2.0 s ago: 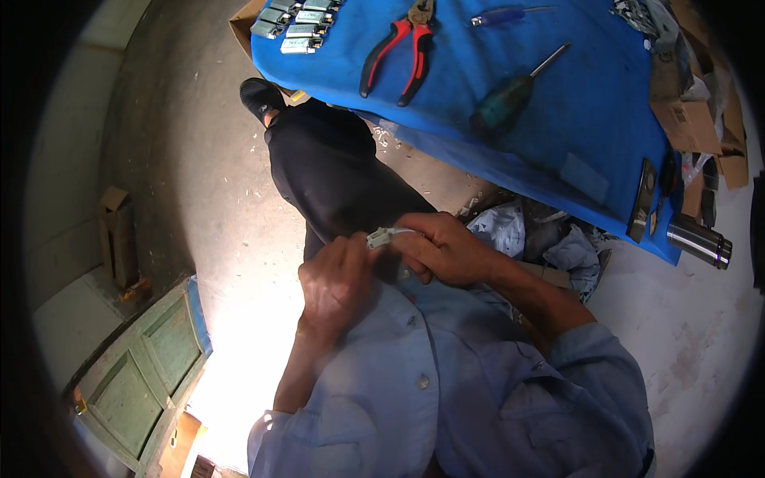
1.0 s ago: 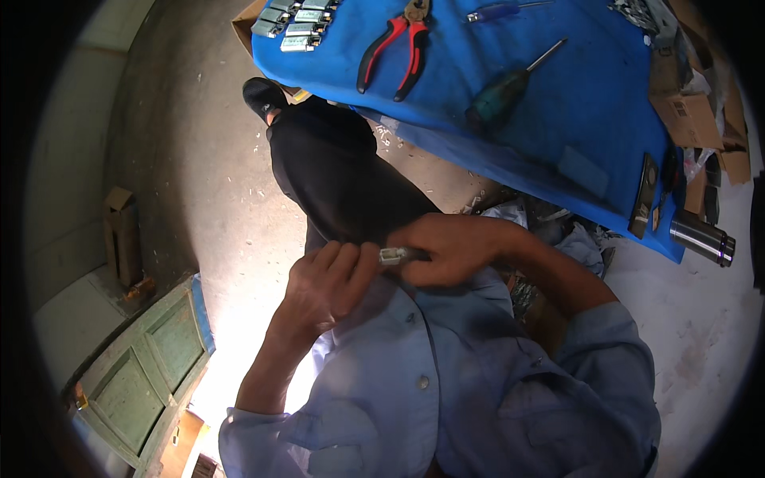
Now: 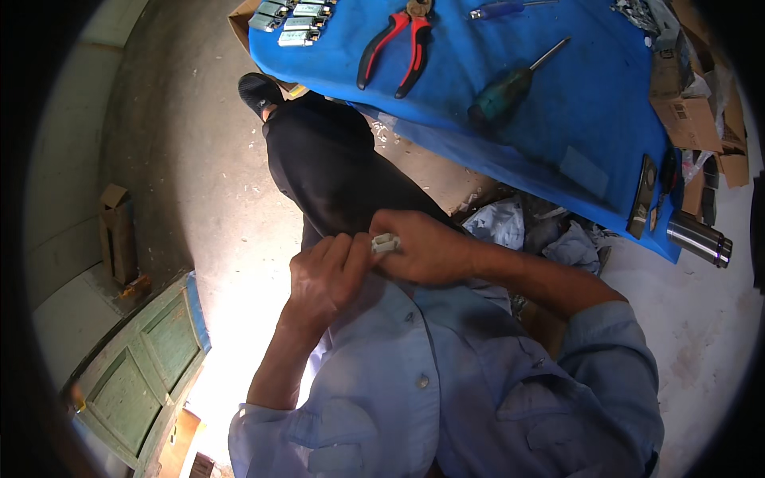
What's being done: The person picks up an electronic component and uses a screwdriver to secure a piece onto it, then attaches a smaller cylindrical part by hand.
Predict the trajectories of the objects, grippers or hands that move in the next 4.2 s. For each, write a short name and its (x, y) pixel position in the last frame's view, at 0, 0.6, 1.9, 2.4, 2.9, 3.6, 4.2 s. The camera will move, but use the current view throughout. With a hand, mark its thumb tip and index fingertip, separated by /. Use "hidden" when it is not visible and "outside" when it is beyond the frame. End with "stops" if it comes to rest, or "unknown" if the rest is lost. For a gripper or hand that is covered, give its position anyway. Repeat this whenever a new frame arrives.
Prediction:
silver rectangular metal component: (394, 244) (399, 235) (406, 233) (405, 227) (400, 229) (394, 224) (404, 204)
small white plastic insert: (381, 244) (383, 238) (386, 236) (388, 228) (384, 227) (375, 225) (372, 213)
left hand: (372, 249)/(364, 242) (377, 243)/(368, 241) (374, 247)/(370, 237) (385, 246)/(378, 234) (391, 257)/(388, 242) (369, 237)/(367, 237) (372, 225)/(389, 251)
right hand: (375, 264)/(376, 244) (380, 257)/(379, 239) (389, 258)/(382, 232) (364, 257)/(378, 221) (369, 247)/(381, 215) (398, 239)/(387, 220) (399, 218)/(392, 194)

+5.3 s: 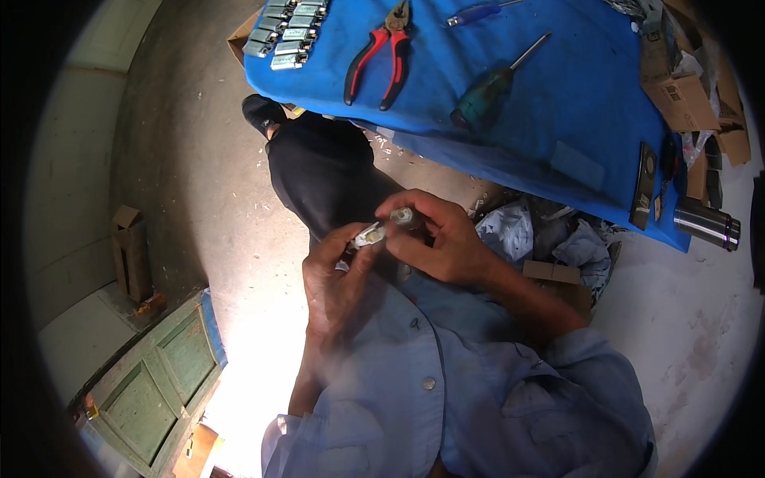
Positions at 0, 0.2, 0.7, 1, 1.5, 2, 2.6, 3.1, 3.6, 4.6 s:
silver rectangular metal component: (403, 217) (401, 223) (402, 224) (401, 224) (395, 234) (399, 220) (401, 207) (402, 205) (403, 209) (553, 240)
left hand: (375, 245)/(370, 228) (379, 247)/(375, 229) (377, 245)/(375, 226) (379, 242)/(376, 228) (377, 246)/(378, 231) (379, 239)/(379, 226) (383, 238)/(378, 221) (381, 238)/(377, 220) (380, 238)/(376, 220) (356, 236)/(352, 217)
right hand: (392, 242)/(381, 216) (388, 247)/(378, 225) (385, 245)/(376, 228) (383, 245)/(375, 229) (376, 256)/(369, 239) (374, 239)/(371, 224) (373, 230)/(375, 215) (373, 230)/(376, 214) (373, 234)/(376, 215) (547, 221)/(550, 218)

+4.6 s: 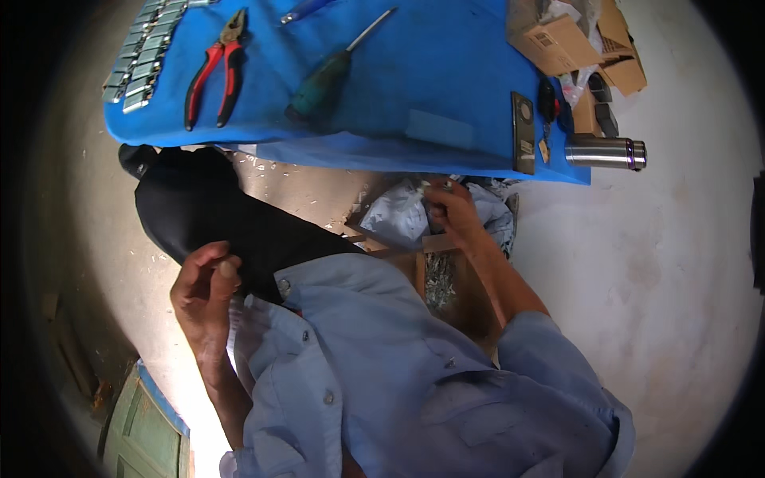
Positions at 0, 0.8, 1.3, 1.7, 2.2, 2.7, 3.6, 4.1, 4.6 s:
silver rectangular metal component: (439, 210) (428, 222) (361, 66) (404, 14) (321, 10) (313, 23) (307, 13) (315, 17) (313, 32)
left hand: (229, 262)/(222, 244) (212, 236)/(209, 219) (226, 220)/(219, 207) (242, 157)/(234, 138) (271, 59)/(257, 44) (311, 24)/(296, 19) (305, 28)/(296, 20) (298, 27)/(296, 9) (278, 35)/(283, 28)
right hand: (427, 193)/(430, 189) (422, 218)/(412, 219) (356, 66)/(334, 53) (386, 22)/(386, 8) (308, 27)/outside (311, 37)/(322, 8) (320, 17)/(300, 11) (318, 22)/(310, 16) (310, 37)/(307, 23)

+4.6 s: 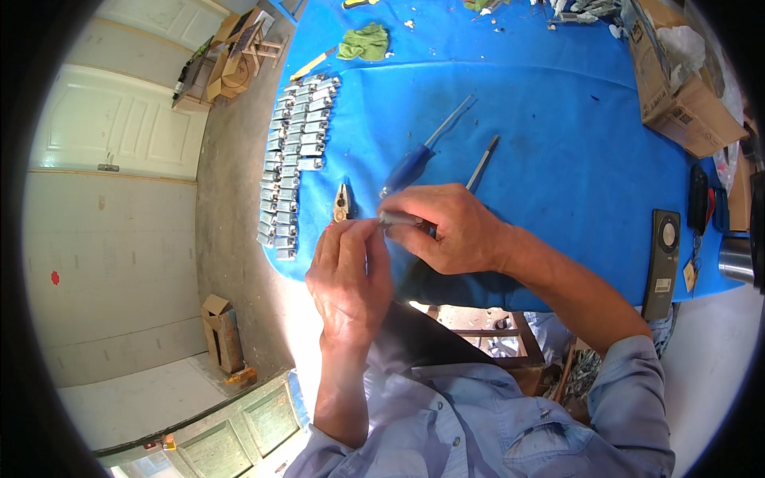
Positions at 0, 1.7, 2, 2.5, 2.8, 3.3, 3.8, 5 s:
silver rectangular metal component: (400, 220) (398, 230) (391, 232) (387, 226) (388, 215) (393, 220) (396, 209) (400, 207)
left hand: (370, 228)/(371, 223) (372, 231)/(371, 224) (368, 232)/(367, 234) (361, 225)/(370, 228) (369, 231)/(360, 224) (370, 227)/(366, 230) (329, 230)/(331, 231) (295, 330)/(291, 320)
right hand: (395, 231)/(390, 215) (396, 238)/(395, 228) (394, 241)/(389, 229) (392, 234)/(381, 217) (391, 229)/(384, 209) (393, 230)/(387, 217) (394, 213)/(382, 206) (409, 220)/(386, 199)

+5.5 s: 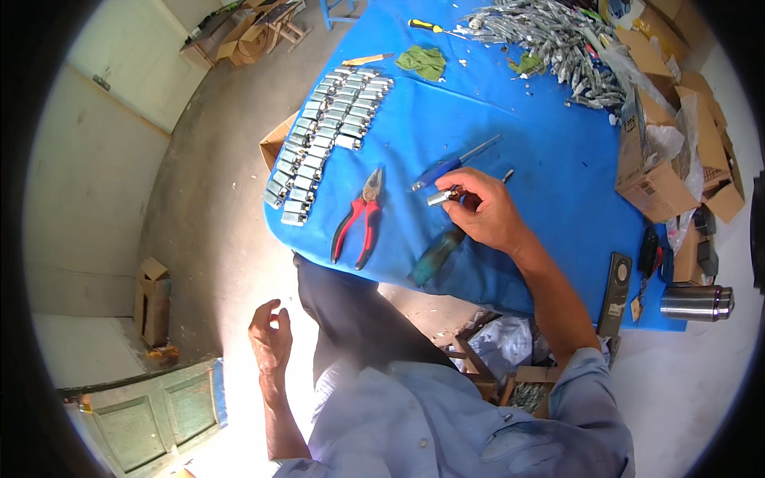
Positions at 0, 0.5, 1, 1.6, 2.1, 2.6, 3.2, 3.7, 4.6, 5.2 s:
silver rectangular metal component: (443, 197) (429, 203) (453, 197) (351, 154) (363, 149) (362, 152) (362, 143) (362, 137) stops
left hand: (280, 313)/(276, 301) (299, 307)/(297, 297) (297, 317)/(297, 308) (296, 326)/(297, 320) (297, 324)/(298, 319) (296, 324)/(298, 320) (299, 327)/(301, 323) stops
right hand: (447, 205)/(440, 182) (434, 209)/(420, 183) (444, 206)/(434, 189) (349, 159)/(344, 153) (365, 154)/(365, 145) (361, 156)/(363, 147) (368, 153)/(374, 141) (365, 146)/(370, 132) (360, 148)/(363, 135) (361, 143)/(364, 131)

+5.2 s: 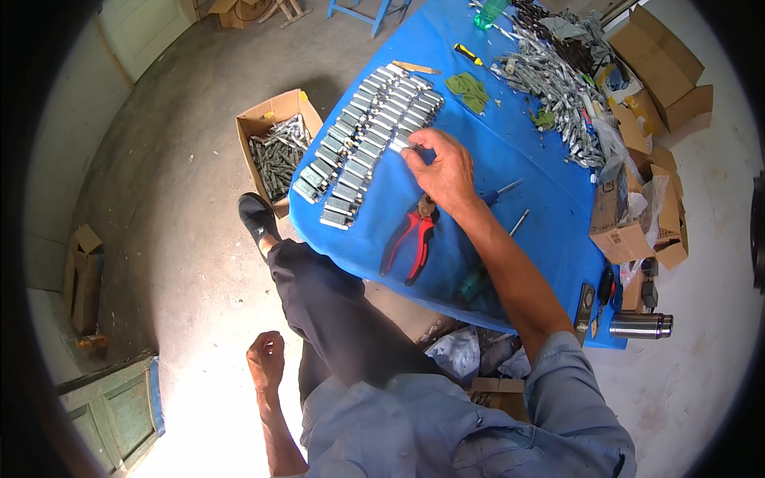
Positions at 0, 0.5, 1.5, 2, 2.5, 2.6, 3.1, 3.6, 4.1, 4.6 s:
silver rectangular metal component: (404, 145) (403, 146) (406, 153) (400, 158) (398, 160) (399, 158) (401, 159) (400, 156) (396, 154) (396, 148)
left hand: (275, 337)/(277, 336) (276, 336)/(278, 336) (289, 263)/(284, 256) (287, 273)/(281, 262) (287, 278)/(283, 268) (286, 277)/(283, 267) (287, 273)/(285, 266) (292, 264)/(293, 261) (294, 258)/(295, 257) (291, 261)/(288, 257)
right hand: (406, 152)/(414, 141) (405, 152)/(412, 141) (412, 166)/(419, 155) (405, 170)/(412, 160) (403, 170)/(409, 161) (402, 170)/(408, 160) (409, 171)/(417, 161) (403, 164)/(415, 148) (401, 159)/(413, 147) (401, 155)/(413, 144)

